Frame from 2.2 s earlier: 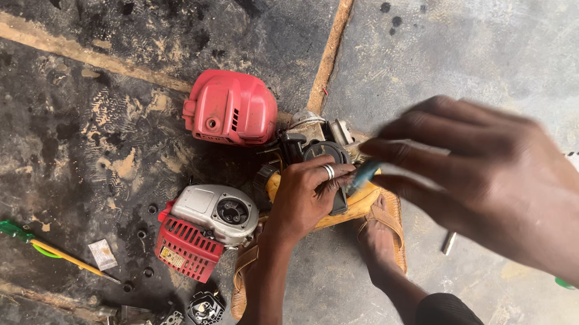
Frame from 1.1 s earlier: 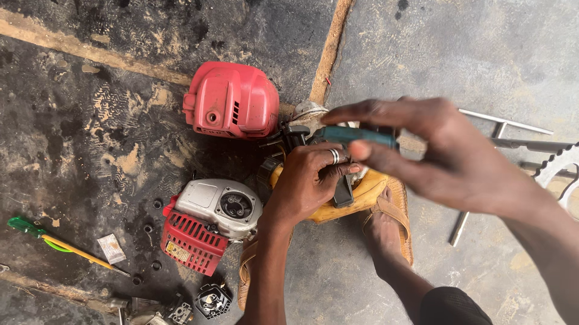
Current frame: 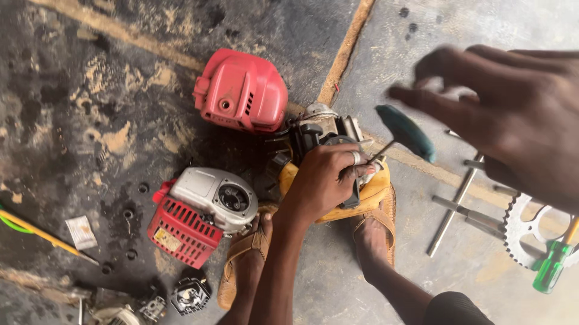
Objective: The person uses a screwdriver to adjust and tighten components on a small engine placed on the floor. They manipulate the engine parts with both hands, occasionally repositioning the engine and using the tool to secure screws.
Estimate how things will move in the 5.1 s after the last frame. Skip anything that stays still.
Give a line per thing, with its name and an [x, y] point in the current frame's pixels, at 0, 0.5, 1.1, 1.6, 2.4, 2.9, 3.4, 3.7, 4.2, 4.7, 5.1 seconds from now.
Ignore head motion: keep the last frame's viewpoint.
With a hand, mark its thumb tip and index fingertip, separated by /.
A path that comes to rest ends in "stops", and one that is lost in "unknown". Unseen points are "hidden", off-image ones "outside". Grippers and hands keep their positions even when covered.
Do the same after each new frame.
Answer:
teal T-handle screwdriver: [404, 134] [412, 125] [419, 137] [412, 140] [403, 159] [405, 131] [400, 131] [400, 145] [403, 128] [399, 131] [399, 148]
small engine with yellow fuel tank: [330, 161] [326, 155] [340, 165] [331, 165] [326, 161] [334, 163] [334, 164] [333, 166] [336, 166] [338, 168] [339, 171]
left hand: [365, 172]/[366, 166] [369, 166]/[367, 161] [376, 173]/[378, 163] [372, 173]/[378, 163] [366, 173]/[372, 166] [373, 172]/[375, 163] [377, 172]/[374, 162] [375, 174]/[376, 164] [377, 174]/[380, 166] [368, 178]/[381, 171] [368, 182]/[379, 177]
right hand: [412, 144]/[405, 121] [434, 210]/[396, 171] [364, 215]/[367, 199] [373, 210]/[367, 199] [397, 185]/[398, 156] [422, 155]/[443, 155] [424, 158]/[418, 137] [424, 160]/[419, 141] [422, 157]/[440, 146] [426, 161]/[457, 155] [427, 165]/[432, 150]

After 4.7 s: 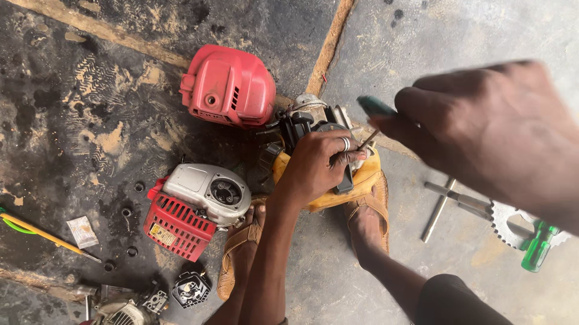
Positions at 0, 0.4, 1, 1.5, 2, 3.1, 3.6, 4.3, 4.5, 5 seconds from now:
teal T-handle screwdriver: [377, 110] [378, 127] [382, 140] [377, 141] [367, 125] [402, 134] [378, 130] [320, 72] [326, 72] [315, 90]
left hand: [351, 160]/[363, 152] [352, 163]/[362, 158] [350, 164]/[363, 156] [349, 166]/[360, 155] [348, 164]/[360, 156] [357, 167]/[365, 155] [359, 161]/[364, 153] [344, 147]/[347, 159] [346, 144]/[346, 157] [342, 148]/[343, 155]
right hand: [401, 137]/[432, 130] [401, 141]/[408, 127] [395, 144]/[398, 136] [381, 150]/[408, 134] [384, 134]/[408, 139] [378, 180]/[372, 137] [365, 180]/[365, 158] [375, 171]/[375, 152] [396, 179]/[387, 171] [348, 146]/[343, 134]

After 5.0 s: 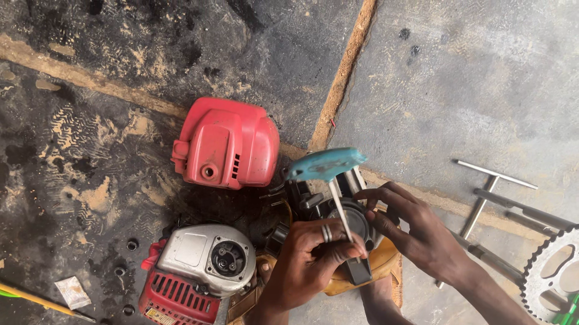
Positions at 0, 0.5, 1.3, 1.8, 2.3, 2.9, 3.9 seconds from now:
teal T-handle screwdriver: [327, 166] [294, 174] [279, 162] [321, 161] [331, 162] [338, 158] [353, 162]
left hand: [359, 245]/[360, 249] [347, 244]/[347, 248] [343, 222]/[347, 225] [351, 226]/[348, 229] [347, 225]/[346, 226] [352, 225]/[349, 224] [357, 230]/[354, 225]
right hand: [363, 218]/[356, 195] [363, 232]/[348, 196] [375, 239]/[348, 205] [363, 240]/[339, 203] [393, 217]/[379, 195] [397, 241]/[388, 226] [386, 263]/[376, 245]

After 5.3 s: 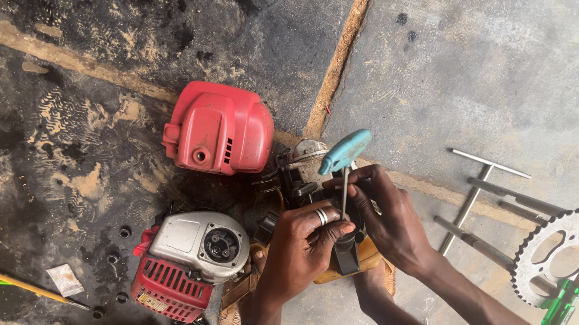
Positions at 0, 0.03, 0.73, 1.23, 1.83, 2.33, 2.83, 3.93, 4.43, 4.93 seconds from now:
teal T-handle screwdriver: [345, 153] [341, 152] [328, 160] [349, 157] [351, 154] [355, 156] [359, 159] [420, 194] [421, 191] [409, 225]
left hand: [353, 226]/[347, 224] [352, 226]/[347, 224] [353, 228]/[350, 228] [356, 229]/[350, 229] [354, 228]/[352, 225] [355, 227]/[353, 227] [353, 229]/[355, 223] [355, 239]/[366, 226] stops
right hand: [354, 192]/[349, 185] [352, 193]/[349, 186] [347, 204]/[348, 189] [349, 201]/[347, 186] [373, 257]/[369, 237] [374, 264]/[362, 238] [380, 236]/[386, 212] [404, 207]/[421, 178] [405, 207]/[425, 180] [375, 277]/[389, 234]

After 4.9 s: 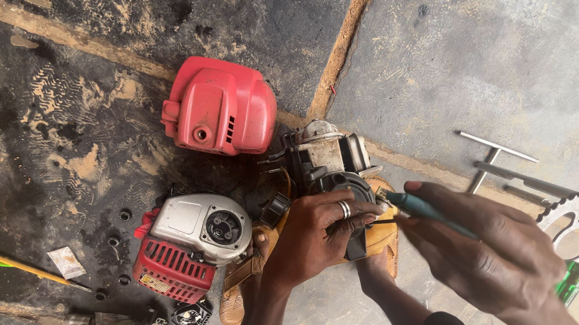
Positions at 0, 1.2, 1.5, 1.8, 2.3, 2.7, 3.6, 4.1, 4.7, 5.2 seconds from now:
teal T-handle screwdriver: [423, 210] [418, 269] [435, 265] [455, 264] [433, 267] [445, 280] [439, 238] [470, 265] [472, 247] [439, 237]
small engine with yellow fuel tank: [335, 185] [335, 189] [336, 188] [336, 186] [335, 187] [336, 187] [358, 181] [359, 169] [356, 172] [336, 187]
left hand: [366, 223]/[376, 209] [373, 226]/[380, 213] [372, 223]/[378, 211] [364, 219]/[378, 203] [357, 220]/[376, 201] [363, 219]/[376, 201] [371, 198]/[376, 187] [377, 185]/[383, 177] [380, 181]/[386, 174] [361, 193]/[369, 181]
right hand: [388, 262]/[404, 218] [427, 288]/[441, 274] [431, 293]/[442, 278] [431, 278]/[424, 238] [431, 284]/[436, 257] [417, 287]/[433, 290] [431, 256]/[441, 220] [467, 275]/[463, 232] [454, 266]/[467, 219] [436, 251]/[427, 208]

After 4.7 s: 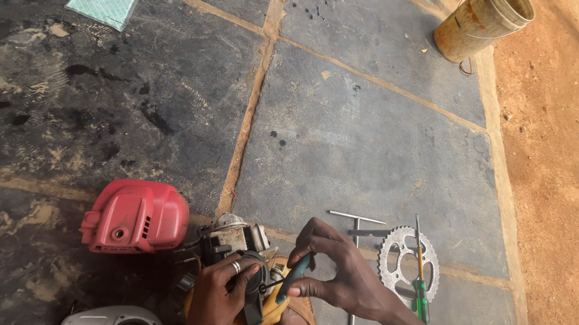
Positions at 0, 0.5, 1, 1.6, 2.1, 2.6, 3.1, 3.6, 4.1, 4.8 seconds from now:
teal T-handle screwdriver: [294, 277] [277, 279] [276, 287] [280, 269] [278, 289] [277, 289] [276, 290] [281, 281] [271, 259] [281, 263]
small engine with yellow fuel tank: [235, 267] [219, 281] [218, 277] stops
left hand: [254, 268]/[258, 262] [239, 279]/[243, 268] [240, 277]/[241, 268] [241, 278]/[245, 266] [240, 278]/[244, 267] [241, 278]/[243, 268] [240, 277]/[244, 266] [238, 280]/[243, 267] [238, 274]/[241, 264] [241, 275]/[245, 262]
right hand: [288, 294]/[288, 262] [278, 289]/[265, 262] [271, 306]/[262, 275] [277, 275]/[263, 252] [277, 311]/[271, 270] [255, 310]/[253, 266] [295, 319]/[273, 273] [287, 310]/[259, 269] [268, 273]/[261, 250] [272, 261]/[265, 232]

